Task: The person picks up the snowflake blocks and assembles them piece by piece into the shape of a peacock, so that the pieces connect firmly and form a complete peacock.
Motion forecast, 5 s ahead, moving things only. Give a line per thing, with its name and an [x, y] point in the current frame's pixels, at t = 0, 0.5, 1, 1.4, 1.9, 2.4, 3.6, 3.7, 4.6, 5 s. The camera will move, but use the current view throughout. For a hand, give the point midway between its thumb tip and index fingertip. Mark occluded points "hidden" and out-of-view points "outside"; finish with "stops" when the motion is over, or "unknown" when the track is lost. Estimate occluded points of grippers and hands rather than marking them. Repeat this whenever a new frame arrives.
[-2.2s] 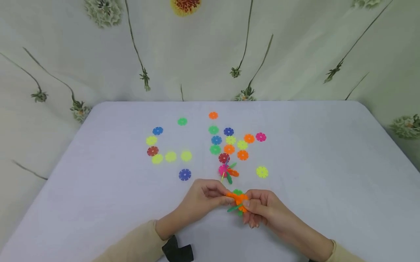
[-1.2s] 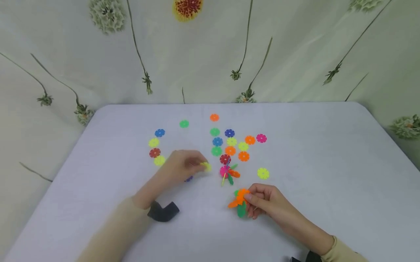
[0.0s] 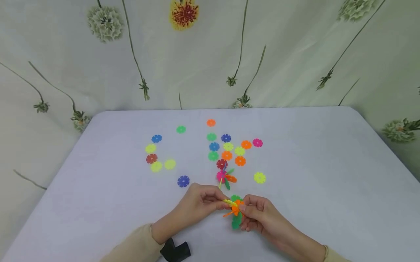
orange and green snowflake block cluster: [237, 210] [251, 187] [282, 152] [273, 153] stops
yellow snowflake block: [230, 203] [246, 180] [279, 146] [281, 155] stops
yellow snowflake block: [260, 178] [260, 178] [260, 178] [260, 178] [260, 179] [263, 174] [239, 201] [240, 201] [236, 202] [234, 205]
yellow snowflake block: [156, 167] [156, 167] [156, 167] [156, 167] [157, 166] [163, 162] [228, 200] [229, 201] [225, 207] [224, 211]
dark blue snowflake block: [184, 181] [184, 181] [184, 181] [184, 181] [184, 181] [184, 181] [184, 181] [184, 181] [188, 180] [222, 198]
left hand: [221, 205] [207, 182] [166, 161] [152, 157] [149, 164] [160, 164] [222, 203] [223, 204] [185, 184] [214, 199]
right hand: [232, 210] [247, 182] [278, 151] [274, 155] [251, 179] [253, 178] [230, 204] [230, 204] [227, 205] [226, 208]

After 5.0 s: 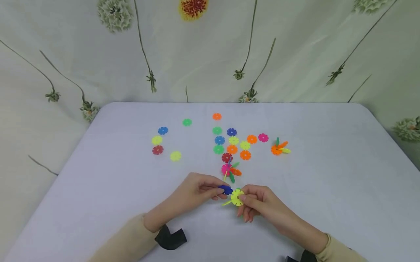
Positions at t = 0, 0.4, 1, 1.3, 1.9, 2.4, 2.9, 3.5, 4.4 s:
yellow snowflake block: [238, 197] [239, 197] [235, 203] [237, 202] [238, 202] [242, 193] [240, 195] [240, 198] [240, 207]
yellow snowflake block: [227, 203] [228, 202] [225, 208] [227, 206] [228, 205] [231, 199] [230, 202] [233, 208] [236, 219]
dark blue snowflake block: [226, 190] [226, 191] [229, 195] [229, 194] [231, 194] [233, 189] [231, 192] [231, 198] [230, 208]
orange snowflake block: [232, 149] [232, 149] [232, 149] [232, 149] [232, 149] [232, 149] [233, 148] [229, 186] [230, 195]
left hand: [218, 191] [219, 193] [221, 198] [221, 195] [224, 195] [214, 153] [225, 148] [220, 183] [222, 194]
right hand: [230, 200] [231, 200] [228, 206] [230, 204] [231, 203] [233, 197] [231, 199] [232, 200] [232, 209]

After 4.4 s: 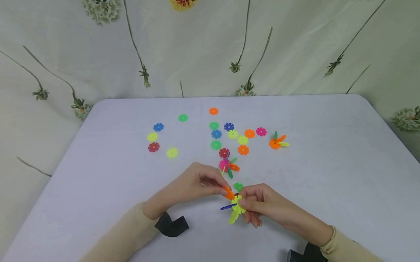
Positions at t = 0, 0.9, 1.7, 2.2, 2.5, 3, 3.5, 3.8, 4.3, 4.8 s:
yellow snowflake block: [238, 205] [238, 203] [297, 158] [304, 162] stops
yellow snowflake block: [234, 217] [234, 214] [291, 162] [297, 164] stops
dark blue snowflake block: [228, 207] [229, 204] [289, 155] [297, 156] stops
orange snowflake block: [228, 193] [233, 193] [291, 149] [300, 150] stops
yellow snowflake block: [172, 153] [172, 153] [172, 153] [172, 153] [171, 155] [188, 159] [224, 180] [225, 184] [229, 186] [230, 183]
orange snowflake block: [243, 150] [243, 150] [243, 150] [243, 150] [243, 150] [251, 151] [237, 181] [236, 185] [237, 184] [240, 183]
left hand: [220, 192] [224, 192] [163, 145] [161, 153] [162, 155] [181, 158] [215, 182] [217, 188] [219, 189] [207, 145]
right hand: [231, 207] [230, 204] [288, 159] unknown

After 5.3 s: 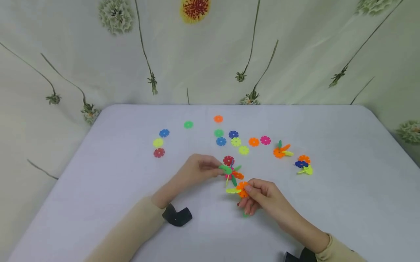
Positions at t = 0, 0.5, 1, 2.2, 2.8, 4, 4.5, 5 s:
yellow snowflake block: [233, 191] [234, 194] [235, 198] [325, 173] stops
orange snowflake block: [243, 190] [242, 193] [243, 196] [333, 177] stops
green snowflake block: [226, 169] [231, 182] [234, 188] [327, 167] stops
light blue snowflake block: [164, 133] [164, 133] [164, 133] [164, 133] [164, 132] [228, 183] [232, 182] [235, 180]
yellow snowflake block: [243, 150] [243, 150] [243, 150] [243, 150] [245, 150] [239, 186] [242, 183] [247, 177]
left hand: [216, 170] [222, 184] [225, 190] [143, 142] [156, 133] [220, 187] [223, 181] [211, 142]
right hand: [234, 192] [233, 195] [232, 196] [321, 148] [236, 150] [230, 192] [232, 187] [236, 181]

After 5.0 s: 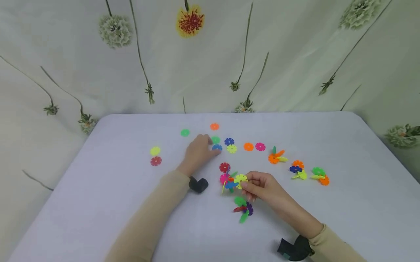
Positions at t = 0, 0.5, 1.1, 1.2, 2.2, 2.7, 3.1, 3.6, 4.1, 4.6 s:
light blue snowflake block: [231, 185] [233, 188] [231, 193] [230, 194] [232, 195] [231, 193] [228, 203] [243, 185] [335, 167] hidden
yellow snowflake block: [241, 180] [240, 181] [237, 186] [237, 186] [237, 189] [236, 187] [234, 195] [249, 181] [343, 167] hidden
light blue snowflake block: [217, 148] [223, 167] [225, 176] [226, 178] [225, 183] [225, 182] [225, 192] [240, 176] [336, 160] hidden
left hand: [208, 148] [212, 169] [217, 179] [218, 180] [217, 185] [218, 184] [217, 195] [206, 173] [145, 156] [149, 162]
right hand: [232, 186] [232, 184] [230, 188] [229, 189] [230, 190] [229, 190] [225, 197] [244, 183] [334, 167] [293, 150]

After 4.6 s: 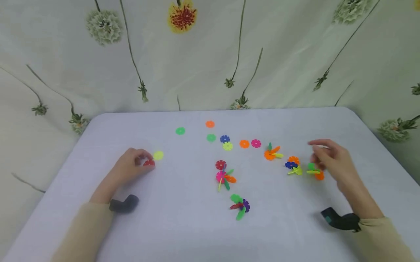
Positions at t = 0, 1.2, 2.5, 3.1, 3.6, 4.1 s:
red snowflake block: [149, 163] [149, 163] [218, 192] [220, 199] [227, 191] [224, 203]
orange snowflake block: [245, 144] [249, 151] [232, 194] [232, 202] [238, 189] [233, 196]
yellow snowflake block: [158, 155] [158, 155] [158, 155] [158, 155] [158, 155] [184, 160]
left hand: [144, 162] [148, 156] [211, 193] [216, 202] [153, 151] [178, 163]
right hand: [288, 147] [237, 152] [227, 194] [225, 201] [230, 190] [225, 196]

